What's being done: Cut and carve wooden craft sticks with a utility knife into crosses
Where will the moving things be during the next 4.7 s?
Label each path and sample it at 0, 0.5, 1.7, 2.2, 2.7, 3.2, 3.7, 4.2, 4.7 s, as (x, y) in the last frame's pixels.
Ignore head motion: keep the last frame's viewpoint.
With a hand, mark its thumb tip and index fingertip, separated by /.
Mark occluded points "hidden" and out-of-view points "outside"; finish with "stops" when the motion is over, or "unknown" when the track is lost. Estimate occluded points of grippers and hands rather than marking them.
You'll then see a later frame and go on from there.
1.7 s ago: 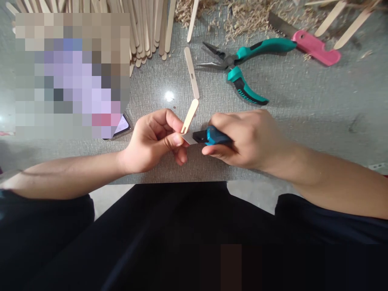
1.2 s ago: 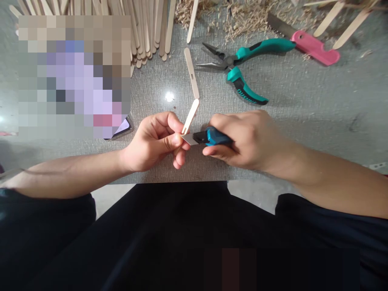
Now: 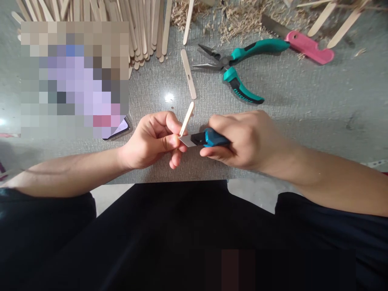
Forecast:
slotted wooden craft stick: (186, 121) (183, 124) (182, 122) (182, 120) (183, 121) (183, 127) (185, 124) (178, 113) (178, 115)
blue and black utility knife: (207, 138) (204, 140) (210, 136) (210, 135) (211, 136) (208, 139) (205, 137) (209, 130) (209, 131)
left hand: (189, 142)/(173, 137) (191, 143)/(173, 138) (187, 140)/(172, 137) (187, 139)/(171, 135) (187, 139)/(172, 136) (188, 148)/(171, 141) (192, 150)/(173, 140) (187, 130)/(172, 129) (186, 133)/(172, 132)
right hand: (196, 149)/(208, 139) (192, 150)/(208, 141) (199, 154)/(211, 137) (199, 152)/(212, 137) (198, 152)/(213, 137) (199, 154)/(216, 142) (195, 156)/(210, 140) (196, 147)/(211, 130) (198, 149)/(211, 131)

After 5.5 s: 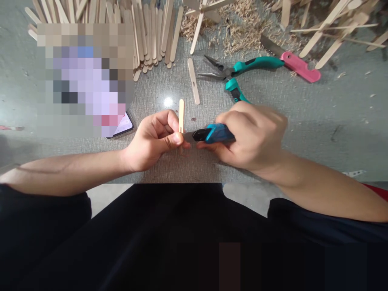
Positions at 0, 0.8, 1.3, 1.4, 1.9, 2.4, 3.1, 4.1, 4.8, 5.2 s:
slotted wooden craft stick: (181, 120) (181, 116) (183, 115) (184, 115) (185, 114) (183, 118) (187, 118) stops
blue and black utility knife: (210, 134) (212, 130) (213, 129) (214, 131) (211, 130) (211, 131) (218, 129) (217, 128) (215, 131) (215, 131)
right hand: (194, 146)/(214, 129) (194, 138)/(213, 124) (202, 149)/(210, 130) (203, 150)/(210, 131) (200, 150)/(210, 130) (192, 139)/(207, 128) (212, 146)/(216, 134) (208, 146)/(215, 131) stops

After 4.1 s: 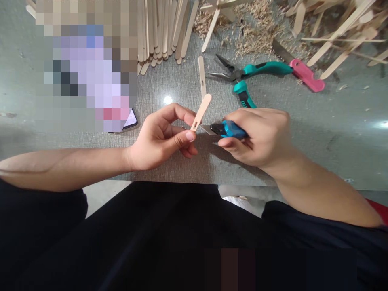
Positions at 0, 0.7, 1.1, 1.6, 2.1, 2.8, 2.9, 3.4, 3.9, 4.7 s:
slotted wooden craft stick: (200, 115) (201, 117) (201, 116) (199, 120) (197, 130) (198, 117) (198, 117) (197, 116) (200, 119) (197, 121)
blue and black utility knife: (226, 129) (222, 132) (222, 132) (219, 136) (214, 143) (212, 135) (212, 135) (216, 136) (218, 137) (212, 138)
left hand: (203, 136)/(189, 127) (207, 137)/(190, 129) (208, 136)/(189, 127) (208, 145)/(184, 132) (207, 153)/(182, 138) (206, 141)/(184, 130) (208, 140)/(185, 131) (208, 138)/(184, 130) (208, 141)/(186, 133) (210, 146)/(183, 134)
right hand: (218, 147)/(220, 133) (215, 148)/(221, 136) (216, 147)/(220, 135) (214, 151)/(219, 140) (204, 153)/(215, 143) (195, 146)/(213, 130) (197, 147)/(215, 129) (202, 152)/(217, 133) (209, 153)/(226, 142) (197, 147)/(213, 136)

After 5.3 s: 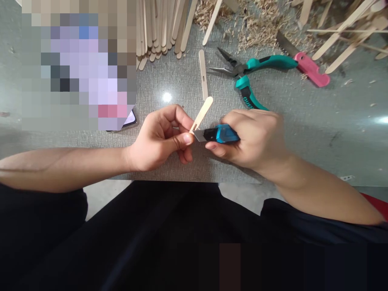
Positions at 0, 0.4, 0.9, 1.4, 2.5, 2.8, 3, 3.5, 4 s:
slotted wooden craft stick: (200, 117) (200, 127) (195, 117) (195, 113) (194, 109) (193, 108) (192, 108) (195, 109) (195, 109)
blue and black utility knife: (218, 134) (217, 141) (213, 134) (215, 130) (217, 128) (216, 126) (257, 121) (219, 128) (218, 126)
left hand: (210, 140)/(185, 131) (211, 152)/(182, 137) (209, 139)/(182, 132) (208, 135)/(183, 128) (208, 132)/(185, 126) (204, 132)/(182, 124) (198, 131)/(182, 125) (203, 133)/(185, 125) (203, 134)/(185, 125)
right hand: (204, 151)/(221, 136) (203, 152)/(228, 145) (196, 141)/(213, 131) (196, 138)/(220, 128) (202, 143)/(221, 134) (198, 135)/(219, 129) (217, 120)/(237, 120) (202, 139)/(211, 127) (207, 144)/(212, 121)

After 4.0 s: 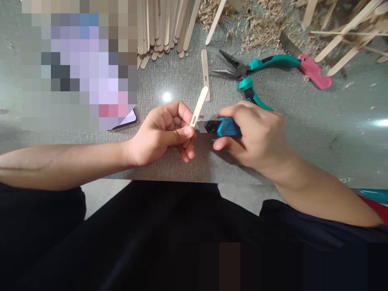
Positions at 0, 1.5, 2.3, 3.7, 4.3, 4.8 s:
slotted wooden craft stick: (198, 109) (203, 120) (205, 111) (198, 113) (203, 110) (207, 109)
blue and black utility knife: (220, 127) (222, 137) (223, 131) (221, 132) (226, 130) (226, 130)
left hand: (206, 134)/(186, 125) (210, 143)/(186, 134) (212, 132)/(191, 128) (211, 141)/(187, 134) (213, 132)/(192, 129) (211, 128)/(193, 128)
right hand: (209, 144)/(213, 121) (221, 148)/(231, 144) (223, 140)/(235, 140) (207, 151)/(219, 126) (213, 144)/(221, 129) (220, 146)/(223, 131)

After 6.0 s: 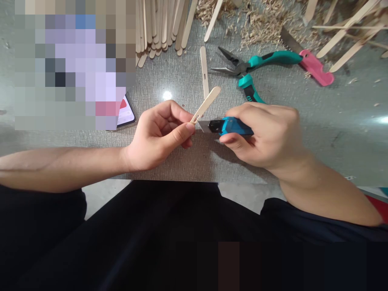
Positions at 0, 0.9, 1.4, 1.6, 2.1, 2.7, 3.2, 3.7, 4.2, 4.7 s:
slotted wooden craft stick: (204, 107) (206, 109) (205, 109) (207, 109) (206, 109) (207, 109) (201, 122) (199, 124) (202, 122) (210, 116)
blue and black utility knife: (225, 127) (225, 129) (225, 128) (225, 128) (225, 128) (225, 128) (219, 135) (218, 136) (219, 135) (224, 132)
left hand: (207, 126)/(186, 130) (210, 128)/(188, 131) (211, 127)/(188, 131) (212, 128)/(188, 131) (212, 126)/(188, 130) (215, 130)/(188, 131) (202, 141)/(178, 137) (193, 143)/(177, 139) (211, 145)/(184, 138) (216, 134)/(195, 146)
right hand: (213, 143)/(220, 125) (219, 143)/(222, 130) (219, 143)/(224, 131) (219, 141)/(225, 131) (218, 141)/(225, 131) (217, 140)/(224, 131) (214, 152)/(221, 137) (213, 152)/(220, 136) (214, 151)/(220, 134) (220, 150)/(221, 133)

